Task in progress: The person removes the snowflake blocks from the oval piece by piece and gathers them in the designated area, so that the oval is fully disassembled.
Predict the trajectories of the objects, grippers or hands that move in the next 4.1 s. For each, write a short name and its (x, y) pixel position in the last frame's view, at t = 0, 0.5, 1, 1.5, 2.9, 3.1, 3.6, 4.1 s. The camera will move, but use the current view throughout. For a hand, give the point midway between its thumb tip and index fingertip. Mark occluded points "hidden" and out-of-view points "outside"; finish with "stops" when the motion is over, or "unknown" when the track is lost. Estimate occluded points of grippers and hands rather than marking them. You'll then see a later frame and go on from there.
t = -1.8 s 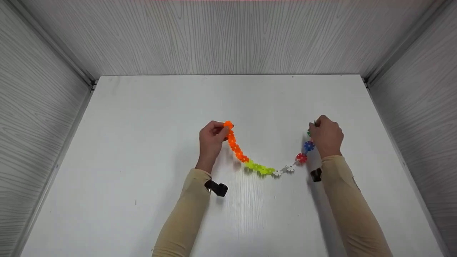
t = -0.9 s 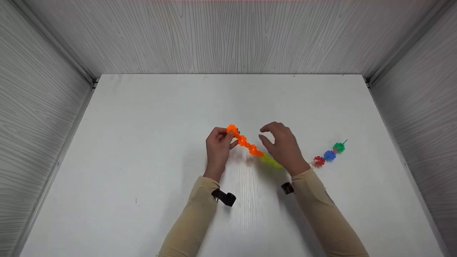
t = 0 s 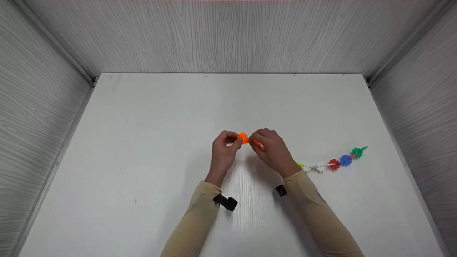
multicolored snowflake block chain: (301, 166) (302, 166) (306, 164) (308, 164) stops
orange snowflake block: (243, 138) (245, 139) (248, 142) (240, 137) (209, 118) stops
left hand: (238, 134) (242, 134) (244, 136) (236, 132) (203, 114) stops
right hand: (246, 139) (250, 139) (252, 141) stops

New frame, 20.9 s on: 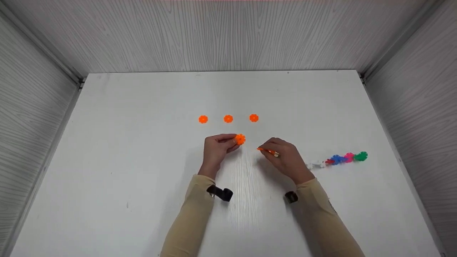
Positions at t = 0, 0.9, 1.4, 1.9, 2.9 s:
orange snowflake block: (240, 139) (266, 120) (269, 118) stops
left hand: (235, 134) (260, 116) (262, 114) (263, 116) unknown
right hand: (257, 148) (262, 146) (266, 145) (266, 145) unknown

